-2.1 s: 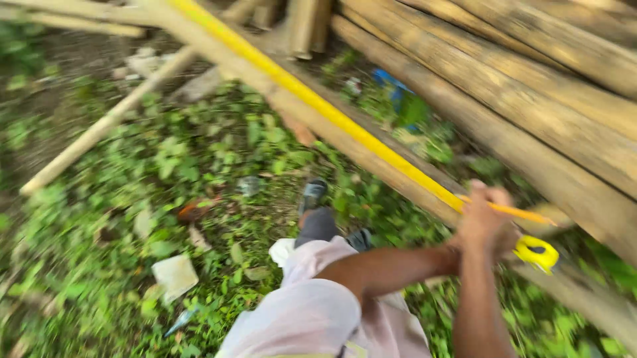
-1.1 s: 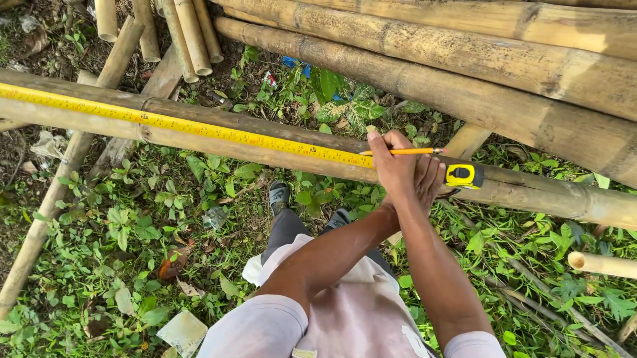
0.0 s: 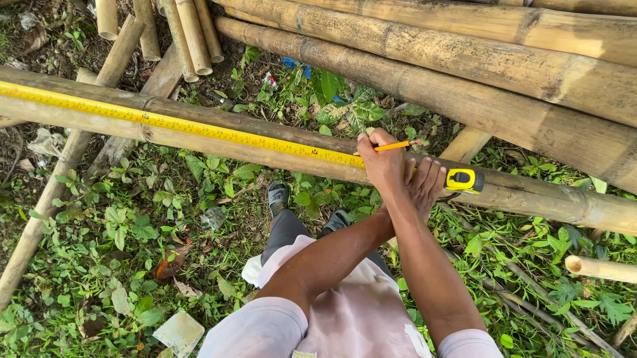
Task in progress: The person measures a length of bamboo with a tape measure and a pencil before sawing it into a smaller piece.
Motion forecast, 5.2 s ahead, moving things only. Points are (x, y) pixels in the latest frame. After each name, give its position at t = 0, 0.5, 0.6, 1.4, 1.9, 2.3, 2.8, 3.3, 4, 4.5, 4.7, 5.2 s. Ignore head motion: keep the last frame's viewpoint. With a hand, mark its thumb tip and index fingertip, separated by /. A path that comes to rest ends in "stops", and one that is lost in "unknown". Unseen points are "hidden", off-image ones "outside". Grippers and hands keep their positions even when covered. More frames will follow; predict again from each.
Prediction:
yellow tape measure: (463, 180) (465, 181) (465, 180) (466, 174) (468, 170) (462, 161) (428, 160) (368, 163) (422, 209) (631, 115) (614, 99) outside
orange pencil: (388, 147) (391, 146) (391, 146) (393, 137) (423, 152) (482, 170) (448, 177) (397, 183) (447, 233) outside outside (575, 255)
left hand: (432, 196)/(441, 167) (433, 197)/(443, 167) (433, 196)/(443, 167) (434, 186)/(444, 162) (432, 194)/(443, 159) (440, 183)/(447, 154) (316, 149)/(316, 142) (162, 152)/(180, 140) (410, 237)/(427, 182) (583, 120)/(636, 119) (581, 92)/(634, 91) (593, 271)/outside
right hand: (361, 137)/(372, 154) (363, 135)/(374, 152) (365, 135)/(375, 152) (366, 130)/(371, 139) (398, 130)/(394, 127) (476, 148)/(473, 146) (447, 143)/(443, 148) (391, 154)/(390, 149) (441, 193)/(430, 191) outside outside (547, 221)/(583, 194)

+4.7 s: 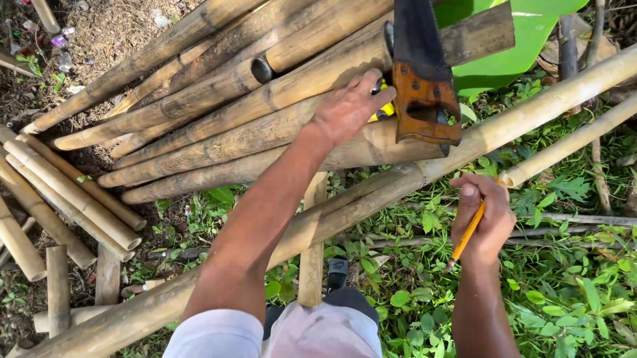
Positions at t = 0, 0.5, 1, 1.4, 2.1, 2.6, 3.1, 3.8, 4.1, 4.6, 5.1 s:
yellow tape measure: (383, 102) (406, 104) (406, 104) (406, 104) (406, 104) hidden hidden hidden hidden hidden hidden
orange pencil: (468, 232) (418, 251) (240, 267) (221, 237) (190, 239) (191, 228) (195, 226) (197, 221) (196, 223) (194, 223) (195, 234)
hand saw with wooden handle: (421, 58) (421, 58) hidden hidden (195, 263) (193, 289) (197, 292) outside outside outside (192, 305)
left hand: (357, 111)/(390, 90) (423, 266)/(428, 216) (234, 278)/(233, 274) (215, 245)/(207, 239) (198, 246)/(184, 245) (218, 243)/(189, 233) (222, 236)/(192, 230) (220, 231)/(192, 228) (220, 232)/(193, 228) (220, 233)/(191, 230) (218, 250)/(190, 233)
right hand: (470, 182)/(468, 178) (405, 220)/(405, 189) (399, 216)/(396, 181) (354, 255)/(357, 238) (256, 305)/(263, 286) (241, 319)/(252, 293) (243, 319)/(252, 293) outside outside outside (250, 340)/(259, 313)

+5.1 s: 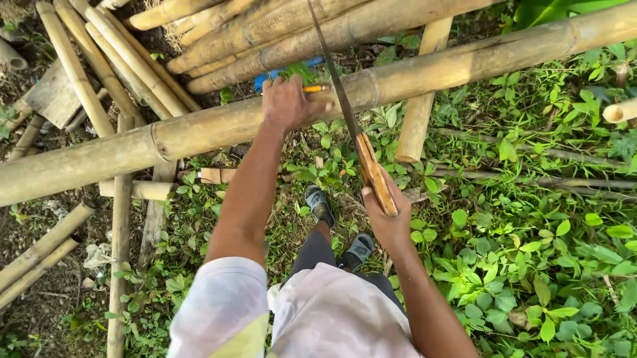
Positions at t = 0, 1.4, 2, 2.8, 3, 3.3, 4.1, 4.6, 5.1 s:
orange pencil: (308, 89) (311, 88) (314, 95) (317, 94) (319, 92) (317, 84) (310, 79) (340, 91) (332, 84)
hand saw with wooden handle: (347, 109) (361, 126) (381, 176) (381, 163) (359, 92) (399, 199) (354, 86) (377, 95) (399, 175)
left hand: (330, 108)/(300, 91) (322, 133)/(303, 91) (322, 135)/(302, 94) (323, 138)/(306, 95) (323, 131)/(305, 86) (323, 129)/(303, 89) (315, 125)/(300, 80) (336, 132)/(326, 85) (335, 127)/(320, 88)
right hand: (368, 190)/(379, 166) (384, 221)/(398, 197) (401, 263)/(415, 238) (398, 240)/(410, 219) (377, 172)/(388, 153) (419, 280)/(430, 253) (378, 177)/(387, 160) (394, 179)/(398, 171) (414, 230)/(425, 207)

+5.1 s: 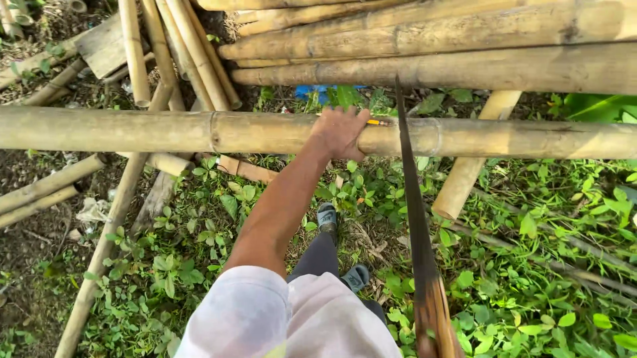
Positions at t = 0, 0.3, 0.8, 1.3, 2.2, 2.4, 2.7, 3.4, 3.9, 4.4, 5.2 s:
hand saw with wooden handle: (418, 229) (406, 131) (413, 201) (419, 255) (408, 123) (410, 136) (422, 253) (412, 217) (421, 270) (414, 196) (425, 269)
right hand: (422, 289)/(437, 267) (409, 212)/(426, 195) (418, 278)/(431, 260) (425, 316)/(438, 296) (413, 206)/(422, 191) (409, 227)/(425, 208) (427, 351)/(442, 328) (414, 291)/(429, 272) (425, 341)/(439, 320) (419, 298)/(437, 275) outside/(455, 341)

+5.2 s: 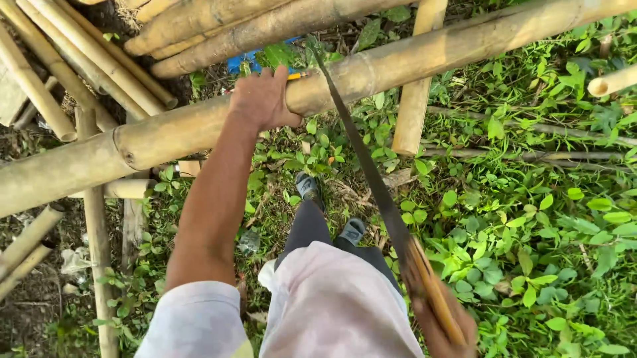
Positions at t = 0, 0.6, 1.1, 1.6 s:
hand saw with wooden handle: (385, 204) (387, 211) (363, 141) (329, 49)
left hand: (301, 124)/(274, 84) (302, 127)/(277, 91) (302, 124)/(283, 80) (296, 120)/(279, 67)
right hand: (413, 288)/(426, 262) (409, 292)/(418, 265) (388, 230)/(399, 206) (357, 144)/(368, 119)

